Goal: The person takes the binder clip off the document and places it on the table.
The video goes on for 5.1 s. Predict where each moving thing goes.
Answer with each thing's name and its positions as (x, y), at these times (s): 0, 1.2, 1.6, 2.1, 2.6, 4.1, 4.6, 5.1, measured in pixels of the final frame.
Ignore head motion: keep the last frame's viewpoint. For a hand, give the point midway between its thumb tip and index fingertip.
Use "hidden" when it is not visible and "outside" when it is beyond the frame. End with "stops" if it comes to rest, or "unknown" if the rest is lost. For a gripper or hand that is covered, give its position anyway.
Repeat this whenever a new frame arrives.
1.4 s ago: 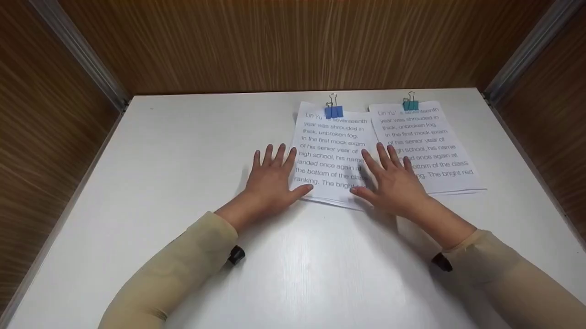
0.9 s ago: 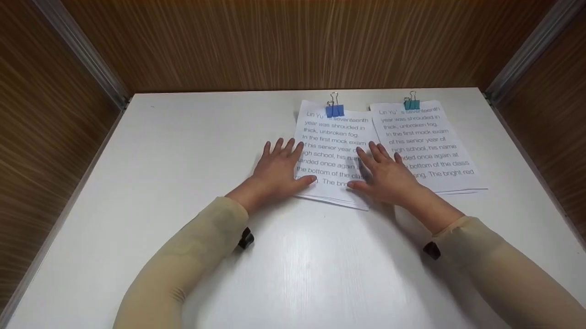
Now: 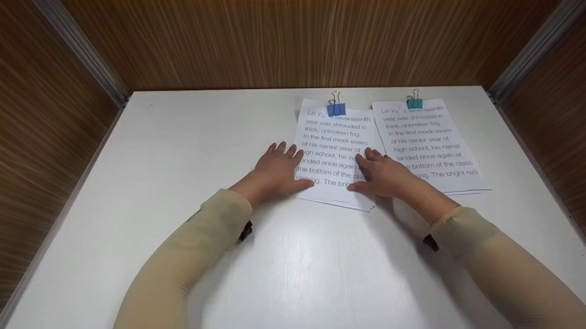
blue binder clip: (336, 110) (319, 133) (316, 140) (315, 147) stops
stack of printed white pages: (334, 152) (321, 184) (320, 193) (321, 203) stops
left hand: (312, 165) (302, 200) (301, 212) (302, 223) unknown

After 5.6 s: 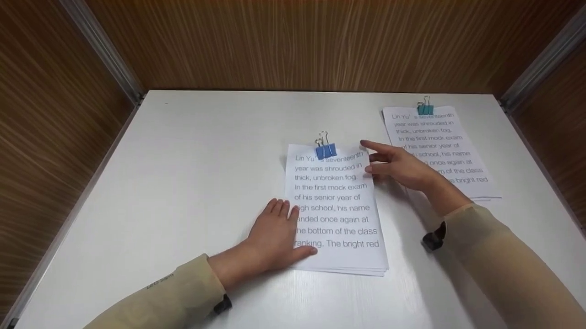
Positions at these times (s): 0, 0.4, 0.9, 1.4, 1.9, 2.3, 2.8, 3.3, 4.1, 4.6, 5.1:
blue binder clip: (326, 151) (326, 150) (325, 148) (327, 141) (330, 136) (331, 135) (327, 136) (329, 136) (325, 138) (286, 124) (230, 139)
right hand: (368, 153) (367, 159) (366, 157) (370, 154) (376, 151) (379, 150) (377, 151) (377, 151) (374, 154) (377, 155) (380, 154)

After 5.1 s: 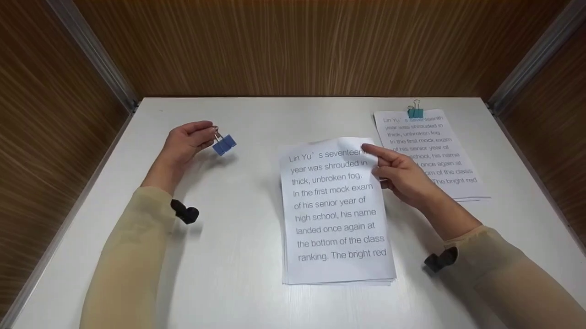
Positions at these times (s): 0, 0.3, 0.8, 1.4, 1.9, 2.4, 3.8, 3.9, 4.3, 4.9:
blue binder clip: (224, 144) (210, 154) (207, 160) stops
stack of printed white pages: (335, 207) (335, 207) (334, 207) (334, 207) (334, 207) (330, 203) (328, 206) (328, 206) (326, 204) (310, 189)
left hand: (220, 126) (207, 135) (204, 140) (202, 140) (198, 139) (209, 123) (308, 217) (309, 222) (307, 224) (293, 208)
right hand: (371, 157) (371, 157) (371, 158) (370, 157) (370, 157) (364, 155) (355, 218) (356, 223) (355, 227) (339, 210)

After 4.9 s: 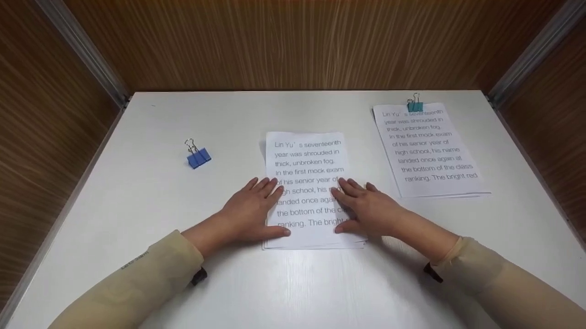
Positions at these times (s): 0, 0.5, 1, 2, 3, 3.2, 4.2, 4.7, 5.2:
stack of printed white pages: (309, 186) (291, 178) (274, 172) (256, 169) stops
printed pages with teal binder clip: (426, 148) (426, 148) (426, 148) (426, 148) (426, 148) (426, 148) (426, 149) (425, 149) (414, 154)
left hand: (291, 206) (273, 196) (256, 191) unknown
right hand: (338, 207) (319, 196) (301, 190) (281, 187) (371, 167) (394, 167) (444, 181) (444, 180) (429, 185)

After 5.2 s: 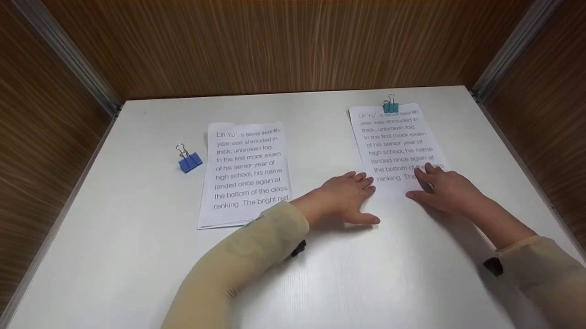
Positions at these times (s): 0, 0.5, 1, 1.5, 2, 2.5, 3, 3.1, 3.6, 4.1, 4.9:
printed pages with teal binder clip: (400, 149) (384, 155) (364, 162) (352, 170) (343, 176) stops
left hand: (380, 201) (363, 208) (341, 221) (325, 230) (314, 238) stops
right hand: (416, 179) (399, 186) (381, 198) (367, 205) (359, 214) (367, 199) (390, 131) (388, 124) (378, 125) (371, 131) (368, 130)

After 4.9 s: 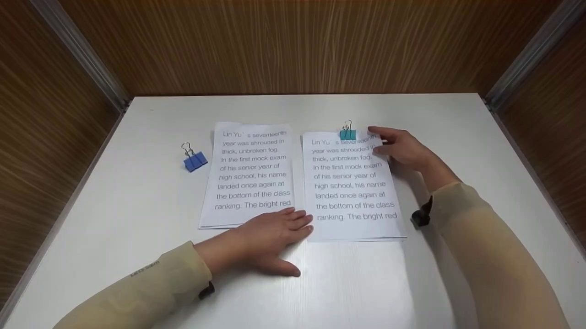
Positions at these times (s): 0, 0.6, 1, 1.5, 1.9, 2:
right hand: (376, 137) (378, 134) (383, 128) (394, 128) (393, 133) (391, 135)

